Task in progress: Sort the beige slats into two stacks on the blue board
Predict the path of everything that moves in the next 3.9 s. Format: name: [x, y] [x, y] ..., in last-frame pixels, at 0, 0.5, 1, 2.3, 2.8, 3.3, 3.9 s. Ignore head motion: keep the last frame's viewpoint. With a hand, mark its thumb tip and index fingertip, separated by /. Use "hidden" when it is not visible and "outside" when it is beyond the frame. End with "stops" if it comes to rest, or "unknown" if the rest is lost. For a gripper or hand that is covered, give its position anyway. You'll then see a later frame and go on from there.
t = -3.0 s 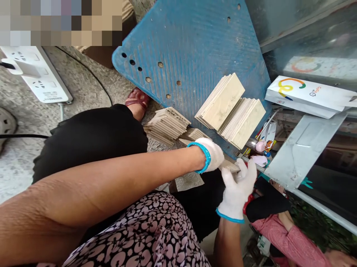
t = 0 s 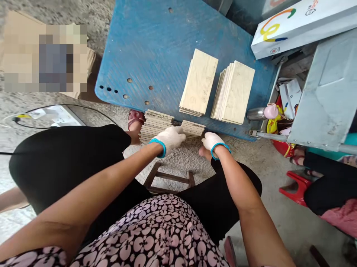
beige slat with dark speckles: [192, 133] [191, 133] [188, 140] [198, 113] [194, 76] [201, 78] [204, 77]
left hand: [182, 137]/[184, 137] [182, 136]/[182, 136] [180, 144]/[178, 139] [190, 103]/[191, 109] [187, 66]/[184, 72] [196, 68]/[193, 77] [192, 78]/[189, 70]
right hand: [202, 140]/[203, 142] [198, 139]/[199, 143] [196, 145]/[199, 149] [217, 92]/[208, 104] [235, 85]/[225, 94] [238, 86]/[227, 94] [239, 85]/[228, 94]

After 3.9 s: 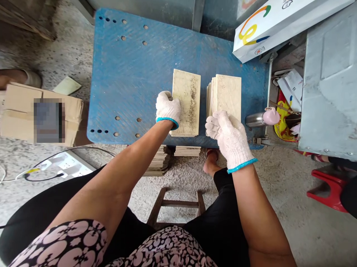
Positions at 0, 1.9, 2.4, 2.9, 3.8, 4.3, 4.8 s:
beige slat with dark speckles: [186, 102] [208, 114] [208, 114] [208, 114] [208, 114] hidden hidden
beige slat: hidden hidden hidden [175, 154] [178, 104] [190, 107] [214, 114]
right hand: [221, 108]/[214, 117] [251, 115]/[236, 132] unknown

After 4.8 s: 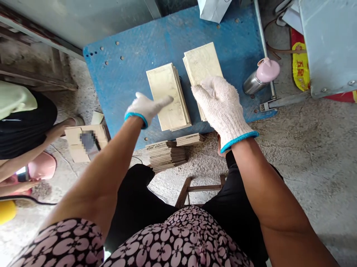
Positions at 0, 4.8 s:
right hand: [195, 86]/[200, 94] [197, 68]/[192, 84]

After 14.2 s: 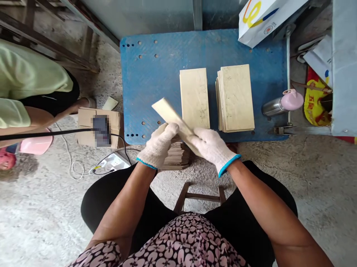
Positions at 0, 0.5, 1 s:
beige slat: [180, 127] [191, 116] [196, 99]
left hand: [174, 123]/[176, 128] [178, 108]/[180, 110] [183, 93]/[186, 96]
right hand: [188, 135]/[190, 141] [201, 109]/[201, 119] [209, 104]/[208, 110]

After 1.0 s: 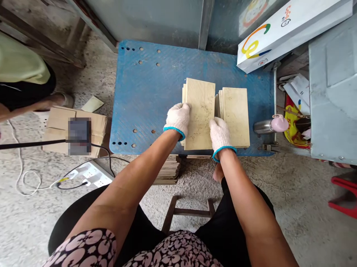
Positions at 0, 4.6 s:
beige slat: [200, 114] [205, 119]
right hand: [212, 120]/[211, 126] [199, 169]/[194, 152]

